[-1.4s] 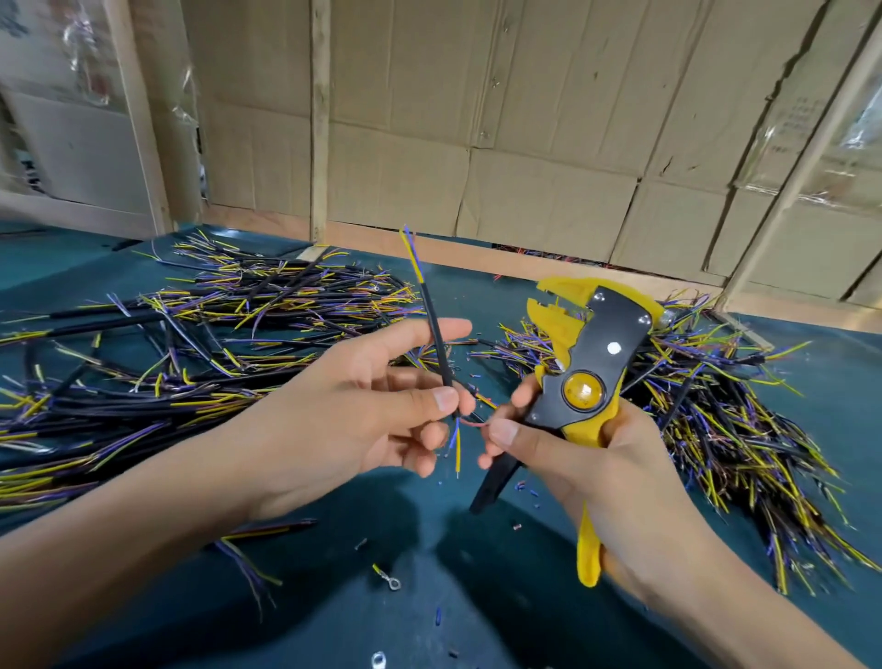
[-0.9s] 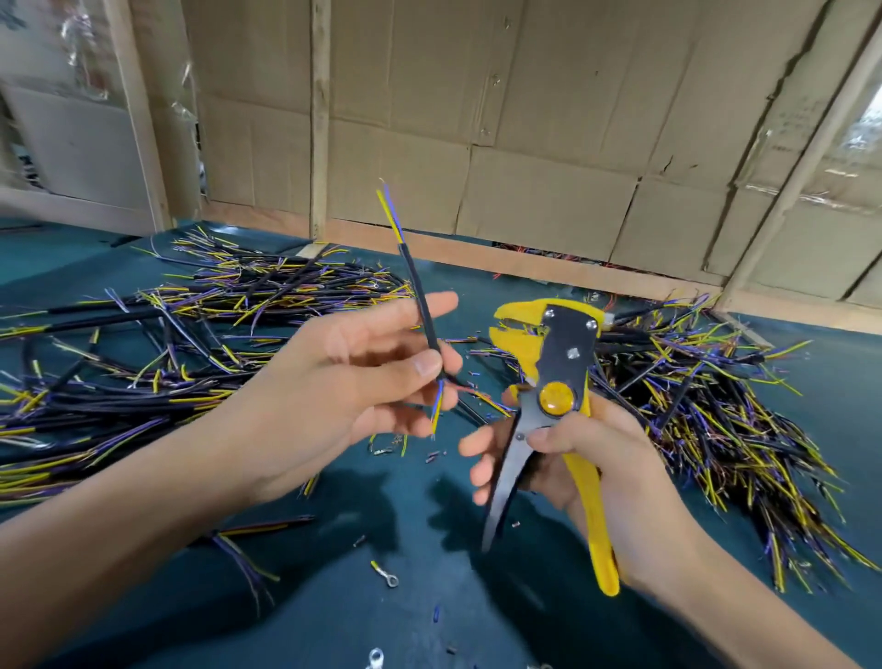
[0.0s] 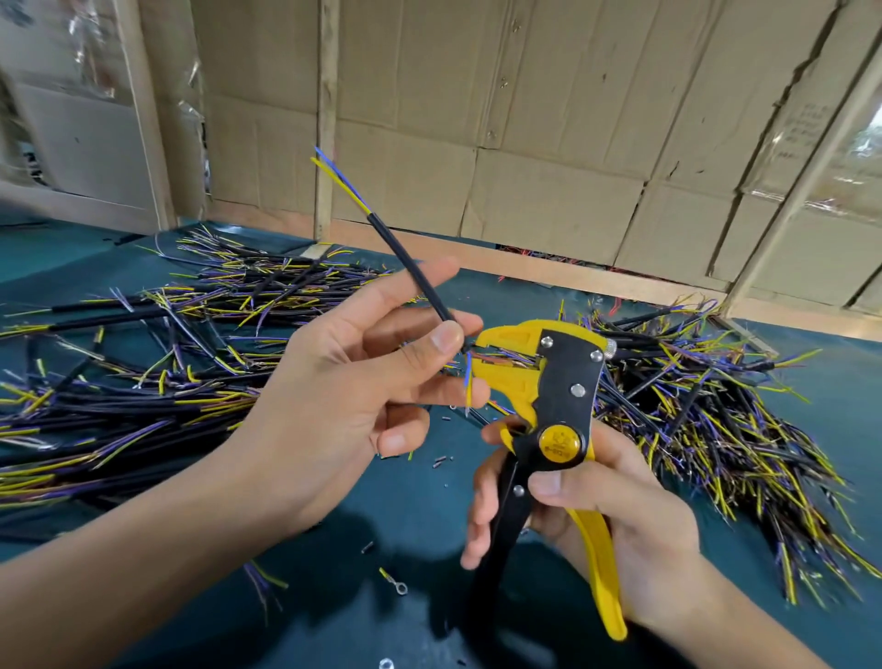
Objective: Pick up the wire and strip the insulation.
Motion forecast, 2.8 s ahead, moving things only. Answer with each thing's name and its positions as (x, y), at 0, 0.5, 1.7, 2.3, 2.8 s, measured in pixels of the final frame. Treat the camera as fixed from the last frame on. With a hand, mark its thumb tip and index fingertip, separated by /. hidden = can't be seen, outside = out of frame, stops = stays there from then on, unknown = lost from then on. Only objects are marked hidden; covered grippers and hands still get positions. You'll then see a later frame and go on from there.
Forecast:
black cable with yellow and purple wire ends: (413, 270) (401, 274) (409, 312) (441, 325) (441, 343)
yellow and black wire stripper: (557, 444) (564, 444) (617, 408) (602, 410) (597, 408)
left hand: (453, 334)/(458, 266) (455, 333)/(452, 280) (485, 374)/(481, 338) (481, 391)/(505, 331) (499, 432)/(512, 339)
right hand: (517, 471)/(480, 447) (518, 472)/(505, 452) (507, 438)/(525, 408) (510, 454)/(517, 421) (510, 462)/(516, 424)

